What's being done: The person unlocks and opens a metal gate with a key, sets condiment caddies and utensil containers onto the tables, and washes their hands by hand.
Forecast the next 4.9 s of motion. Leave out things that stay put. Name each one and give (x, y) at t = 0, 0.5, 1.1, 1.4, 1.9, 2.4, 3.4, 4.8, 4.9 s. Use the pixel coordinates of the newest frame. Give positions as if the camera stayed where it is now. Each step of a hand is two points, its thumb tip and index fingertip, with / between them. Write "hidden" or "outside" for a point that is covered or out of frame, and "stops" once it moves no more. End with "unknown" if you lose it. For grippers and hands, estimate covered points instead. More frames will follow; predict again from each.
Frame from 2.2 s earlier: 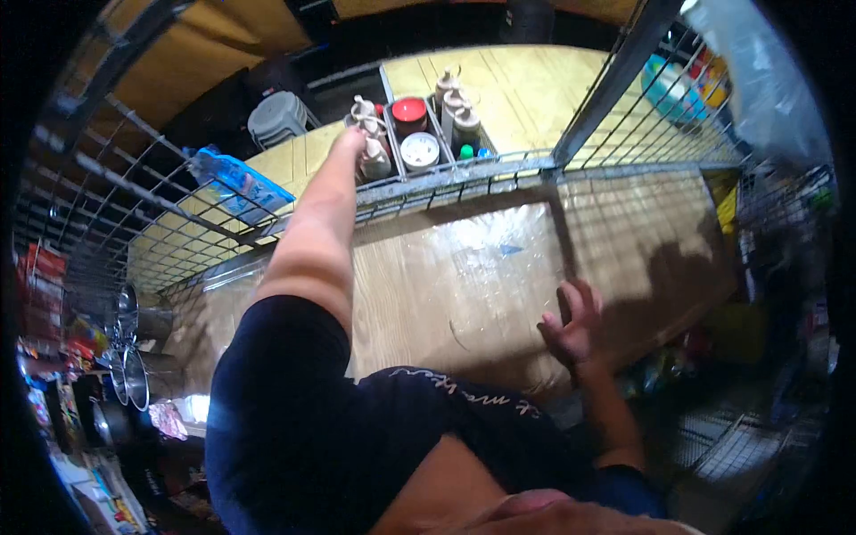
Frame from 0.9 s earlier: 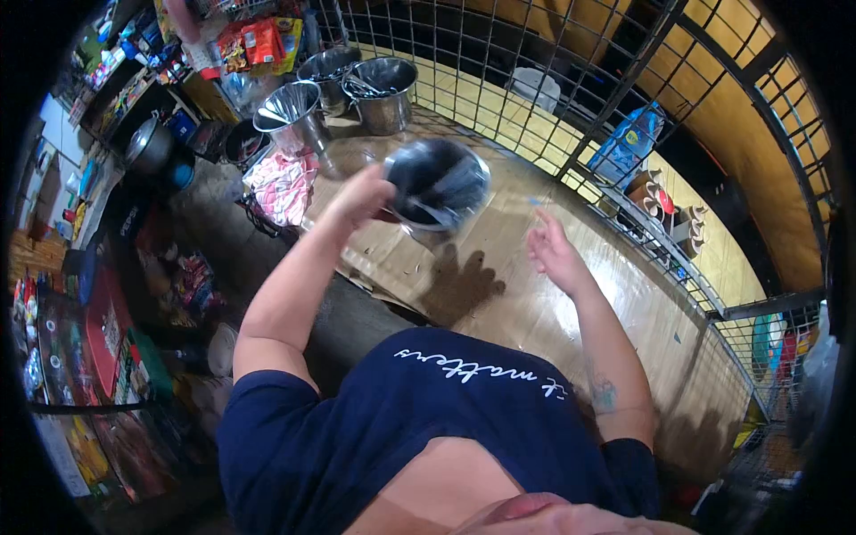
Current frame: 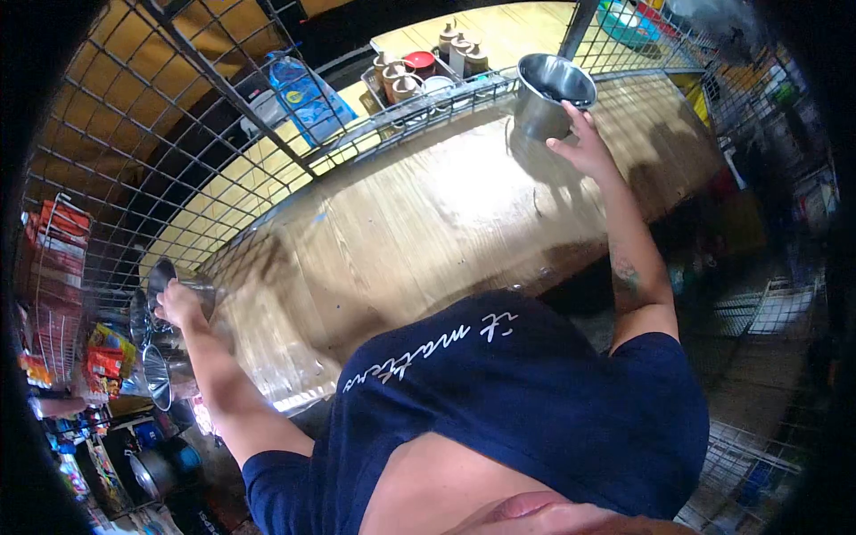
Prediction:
steel bucket full of cutlery: (181, 292) (303, 235) (480, 118) (435, 151) (435, 151) (435, 151) (435, 151) hidden hidden
steel bucket with long utensils: (167, 374) (167, 374) (167, 374) (167, 374) (163, 379) (162, 377) (383, 256) hidden hidden
steel bucket with short utensils: (144, 318) (144, 318) (144, 318) (144, 318) (151, 317) (157, 311) (480, 213) hidden hidden
left hand: (180, 287)/(176, 283) (325, 269)/(327, 265) (489, 147)/(496, 129) (333, 199)/(316, 169) (166, 334)/(147, 334) (151, 333)/(152, 332) (440, 261)/(441, 252) (689, 142)/(701, 132) (704, 140)/(714, 133)
right hand: (553, 134)/(565, 105) (558, 114)/(563, 93) (543, 205)/(549, 197) (534, 210)/(536, 206) (638, 212)/(644, 212) (659, 321)/(665, 316) (601, 313)/(605, 312) (680, 310)/(679, 314) (685, 302)/(684, 305)

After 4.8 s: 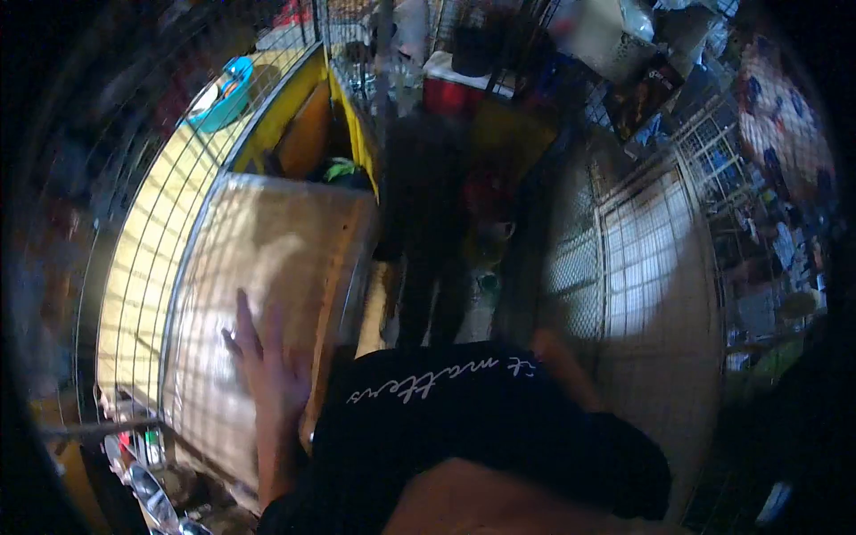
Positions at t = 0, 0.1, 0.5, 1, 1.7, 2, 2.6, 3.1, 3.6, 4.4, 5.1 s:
blue plastic basin of dishes: (221, 96) (221, 96) (221, 96) (221, 96) (221, 96) (221, 96) (221, 96) (217, 111) (240, 74) (245, 81) (245, 81)
left hand: (280, 345)/(276, 304) (305, 280)/(311, 235) (419, 136)/(426, 121) (382, 155)/(378, 164) (340, 89)/(337, 97) (345, 30)/(345, 35) (284, 48)/(280, 51) (227, 72)/(232, 73) (226, 56)/(233, 53) (171, 129)/(166, 132) (130, 247)/(134, 252)
right hand: (529, 341)/(533, 341) (528, 324)/(532, 324) (500, 225)/(499, 225) (404, 89)/(403, 91) (424, 67)/(428, 69) (396, 41)/(398, 43) (304, 27)/(303, 31) (239, 47)/(238, 52) (182, 78)/(179, 85) (121, 161)/(119, 167) (79, 264)/(80, 272)

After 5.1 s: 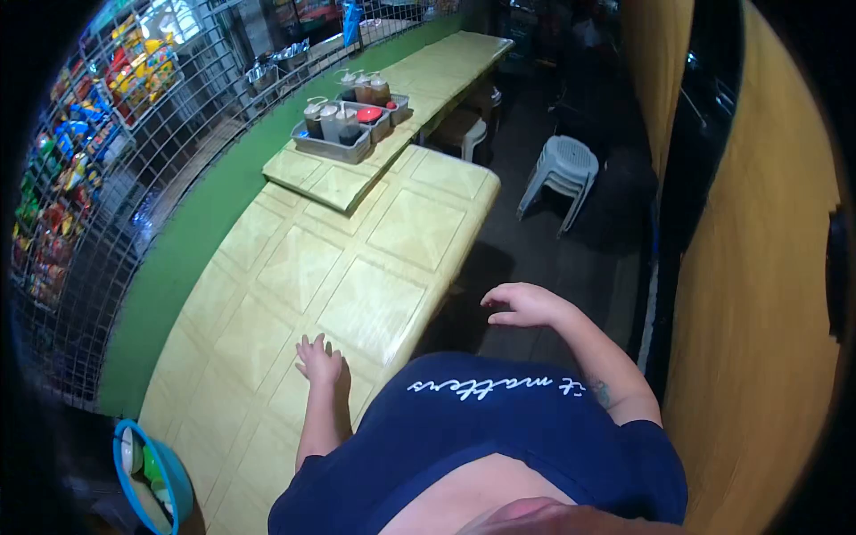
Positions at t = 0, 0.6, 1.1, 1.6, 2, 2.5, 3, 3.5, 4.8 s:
steel utensil bucket: (262, 76) (262, 76) (262, 76) (262, 76) (262, 76) (262, 76) (262, 76) (264, 75) (371, 54)
steel bucket full of cutlery: (293, 58) (293, 58) (293, 58) (293, 58) (293, 58) (292, 54) (302, 18) (388, 42) (394, 52)
left hand: (338, 353)/(322, 335) (434, 197)/(423, 193) (472, 172)/(463, 181) (466, 169)/(457, 178) (473, 162)/(467, 172) (424, 119)/(413, 122) (374, 83)/(359, 78) (279, 70)/(263, 69) (377, 53)/(374, 51)
right hand: (494, 323)/(488, 307) (562, 153)/(560, 149) (470, 68)/(467, 64) (364, 50)/(357, 47) (304, 54)/(295, 54) (304, 59)/(295, 58) (314, 22)/(310, 20) (407, 48)/(406, 46) (410, 60)/(407, 60)

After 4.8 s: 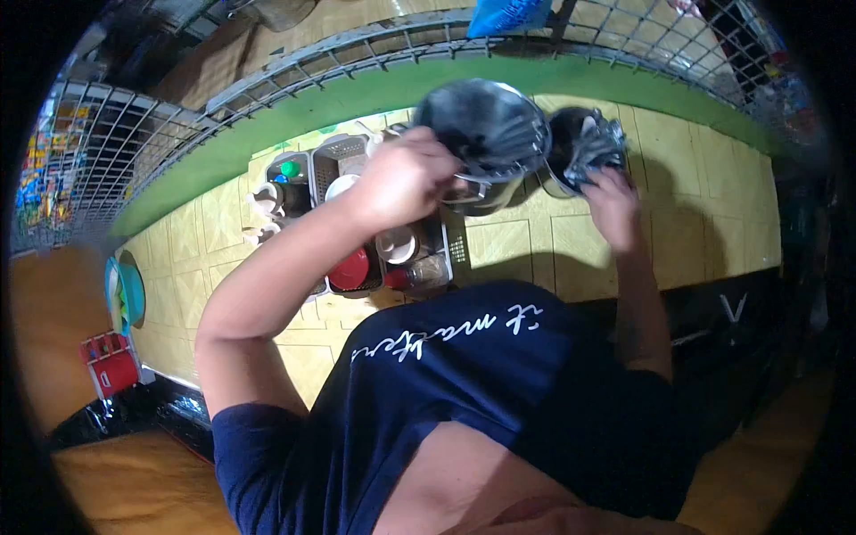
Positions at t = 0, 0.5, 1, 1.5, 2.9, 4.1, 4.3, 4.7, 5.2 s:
steel utensil bucket: (479, 140) (485, 161) (480, 159) (480, 159) (480, 159) (480, 159) (480, 159) (480, 159) hidden
steel bucket full of cutlery: (582, 150) (584, 181) (584, 181) (584, 181) (584, 181) (584, 181) (584, 181) (584, 181) hidden
steel bucket with long utensils: (281, 11) (281, 11) (281, 11) outside (462, 333) (502, 246) (502, 246) (502, 246) hidden
steel bucket with short utensils: outside outside outside outside (586, 384) (607, 316) (599, 401) (526, 473) hidden
left hand: (451, 186)/(444, 178) (485, 218)/(467, 201) (268, 39)/(260, 43) (274, 16)/outside (423, 417)/(419, 423) (465, 369)/(462, 355) (422, 428)/(411, 414) (429, 506)/(420, 498) (348, 499)/(341, 494)
right hand: (594, 195)/(588, 188) (585, 234)/(580, 199) outside (373, 2)/outside (600, 380)/(629, 359) (605, 321)/(612, 282) (559, 355)/(563, 339) (404, 475)/(384, 461) (306, 458)/(295, 444)

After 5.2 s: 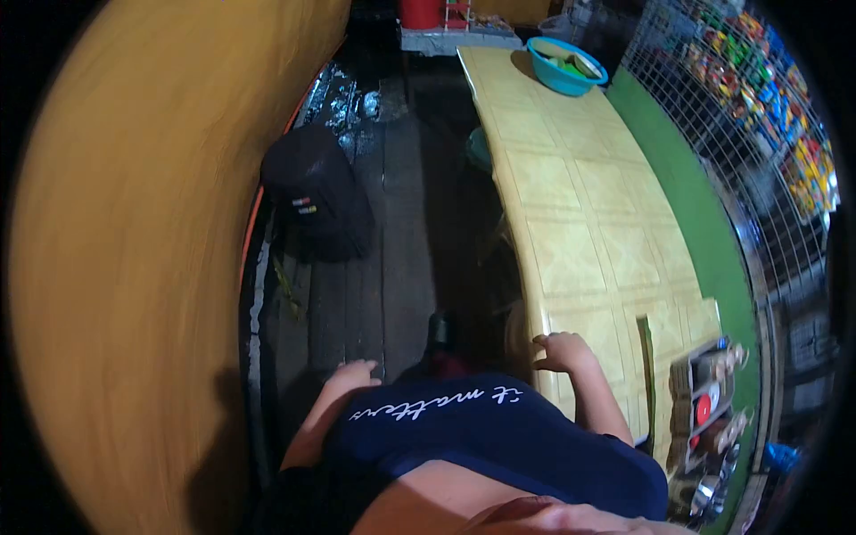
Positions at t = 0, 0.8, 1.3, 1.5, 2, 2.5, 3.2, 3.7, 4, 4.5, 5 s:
left hand: (377, 385)/(372, 366) (378, 149)/(371, 149) (391, 79)/(387, 83) (396, 60)/(392, 64) (425, 30)/(422, 32) (488, 29)/(491, 33) (590, 40)/(592, 41) (599, 79)/(600, 81) (595, 75)/(595, 76) (611, 43)/(613, 46) (606, 46)/(605, 48)
right hand: (535, 367)/(539, 346) (444, 141)/(443, 144) (439, 83)/(441, 88) (442, 48)/(444, 50) (476, 36)/(480, 38) (503, 43)/(504, 45) (582, 43)/(583, 44) (612, 58)/(614, 59) (626, 66)/(627, 65) (613, 53)/(607, 52) (612, 48)/(609, 48)

